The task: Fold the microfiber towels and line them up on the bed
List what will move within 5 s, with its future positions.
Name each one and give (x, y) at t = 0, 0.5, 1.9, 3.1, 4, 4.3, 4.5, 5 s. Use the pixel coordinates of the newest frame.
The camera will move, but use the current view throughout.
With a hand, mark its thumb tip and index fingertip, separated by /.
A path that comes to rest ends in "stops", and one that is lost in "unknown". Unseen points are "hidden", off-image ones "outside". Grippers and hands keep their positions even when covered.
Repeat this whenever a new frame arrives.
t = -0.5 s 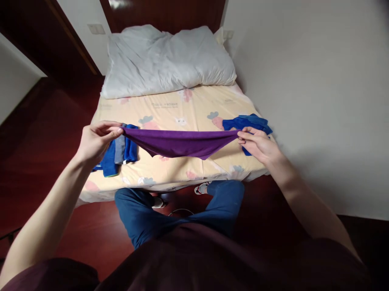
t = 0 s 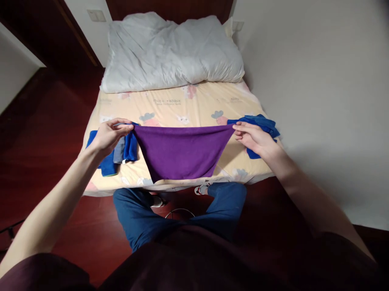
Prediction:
purple microfiber towel: (182, 151) (181, 112) (178, 158) stops
left hand: (134, 127)/(130, 123) (136, 115)/(130, 108) (155, 145)/(156, 144) (157, 137)/(157, 138) (158, 137)/(158, 138) (157, 137)/(157, 138) (160, 137)/(159, 135) (166, 141)/(164, 134)
right hand: (231, 126)/(237, 124) (229, 111)/(235, 110) (205, 177)/(208, 177) (196, 136)/(198, 134) (188, 139)/(192, 139) (191, 135)/(194, 134) (187, 136)/(188, 129) (191, 142)/(191, 134)

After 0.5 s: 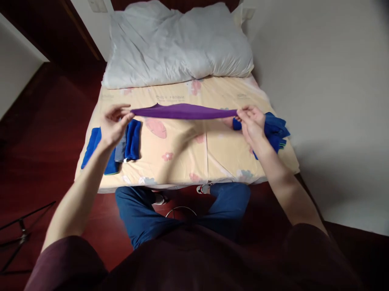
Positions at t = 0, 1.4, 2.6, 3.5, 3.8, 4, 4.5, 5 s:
purple microfiber towel: (184, 112) (180, 157) stops
left hand: (136, 115)/(130, 107) (157, 144)/(158, 143) (159, 136)/(159, 137) (160, 136)/(160, 136) (159, 136)/(159, 136) (162, 135)/(161, 133) (169, 140)/(166, 133) (179, 153)/(180, 142)
right hand: (237, 111)/(243, 109) (208, 179)/(210, 178) (199, 134)/(201, 132) (191, 138)/(195, 137) (194, 133)/(197, 132) (190, 135)/(191, 128) (194, 141)/(194, 133) (181, 151)/(181, 140)

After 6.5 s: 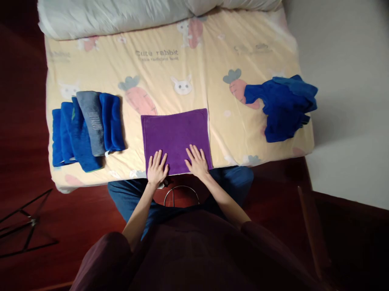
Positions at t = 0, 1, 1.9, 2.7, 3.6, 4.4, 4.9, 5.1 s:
left hand: (167, 165)/(166, 153) (149, 180)/(157, 169) (145, 177)/(151, 169) (147, 167)/(148, 165) (147, 164)/(146, 171) (148, 163)/(149, 166) stops
right hand: (187, 159)/(187, 147) (211, 170)/(203, 165) (212, 166)/(205, 160) (209, 159)/(208, 157) (209, 152)/(212, 158) (208, 150)/(209, 152) stops

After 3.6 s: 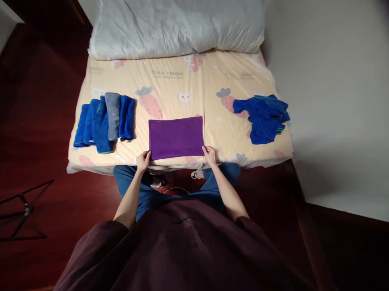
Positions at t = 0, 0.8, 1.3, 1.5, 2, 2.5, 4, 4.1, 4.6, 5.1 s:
left hand: (150, 152)/(149, 158) (152, 151)/(151, 155) (151, 151)/(151, 155) (153, 151)/(152, 153) (172, 162)/(172, 151) (158, 159)/(163, 149) (150, 153)/(149, 157) (150, 153)/(149, 158) (154, 159)/(154, 150) (155, 161)/(158, 150)
right hand: (203, 146)/(205, 152) (202, 146)/(203, 149) (202, 146)/(203, 149) (201, 146)/(203, 148) (182, 160)/(179, 152) (200, 155)/(193, 147) (202, 149)/(205, 152) (202, 149)/(204, 152) (200, 153)/(201, 146) (198, 156)/(193, 149)

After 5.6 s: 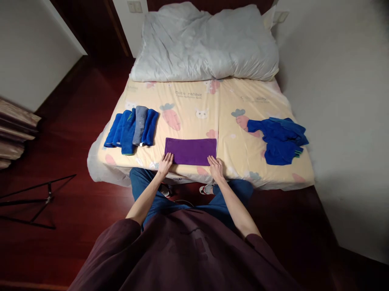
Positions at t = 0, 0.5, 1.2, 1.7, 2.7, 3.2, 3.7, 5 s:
purple microfiber towel: (191, 151) (190, 157) (190, 157) (190, 157) (190, 156) (190, 157) stops
left hand: (169, 161)/(174, 154) (167, 171)/(173, 163) (163, 170)/(170, 162) (165, 162)/(165, 163) (167, 160)/(165, 159) (166, 162)/(163, 161) (171, 167)/(174, 158) (165, 168)/(172, 159)
right hand: (212, 164)/(206, 157) (215, 173)/(207, 166) (215, 170)/(211, 164) (214, 162)/(215, 163) (212, 160)/(214, 162) (212, 161)/(215, 161) (213, 163)/(211, 156) (214, 169)/(206, 161)

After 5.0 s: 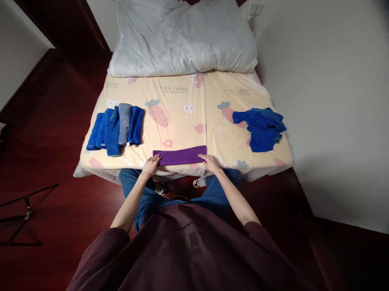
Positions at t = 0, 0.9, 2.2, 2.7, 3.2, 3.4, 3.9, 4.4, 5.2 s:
purple microfiber towel: (180, 156) (179, 153) (180, 152) (177, 152) (179, 154) (180, 154) (173, 138) (121, 128) (115, 135)
left hand: (155, 167)/(162, 157) (155, 153)/(154, 157) (171, 156)/(169, 147) (173, 166)/(170, 163) (169, 148)/(168, 152) (167, 147)/(165, 150) (173, 131)/(172, 125) (122, 118)/(119, 116) (116, 129)/(114, 126)
right hand: (205, 162)/(197, 155) (202, 150)/(203, 152) (193, 152)/(193, 145) (195, 153)/(190, 149) (193, 156)/(189, 149) (192, 157)/(188, 150) (180, 152)/(180, 149) (125, 149)/(129, 142) (117, 150)/(122, 145)

